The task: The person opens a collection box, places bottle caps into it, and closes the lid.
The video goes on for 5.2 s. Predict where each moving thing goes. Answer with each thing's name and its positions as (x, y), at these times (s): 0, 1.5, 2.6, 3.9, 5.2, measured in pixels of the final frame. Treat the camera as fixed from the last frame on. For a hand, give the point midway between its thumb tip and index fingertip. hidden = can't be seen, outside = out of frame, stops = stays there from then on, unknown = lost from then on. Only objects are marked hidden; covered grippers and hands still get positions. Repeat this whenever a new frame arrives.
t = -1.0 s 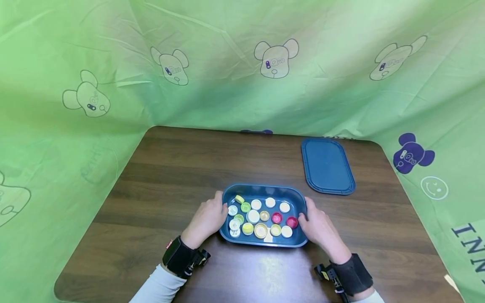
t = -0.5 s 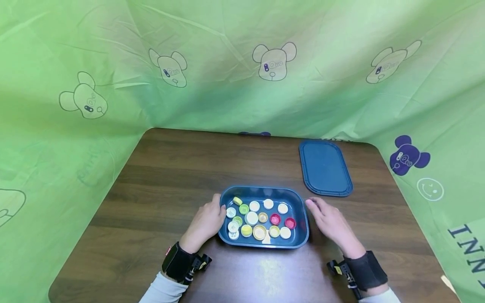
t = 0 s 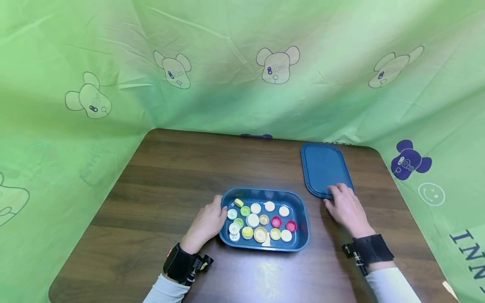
blue plastic lid: (327, 170) (344, 154) (286, 190) (266, 213) (264, 217)
left hand: (224, 207) (224, 207) (224, 203) (220, 196) (224, 202)
right hand: (332, 197) (370, 167) (335, 177) (311, 201) (308, 206)

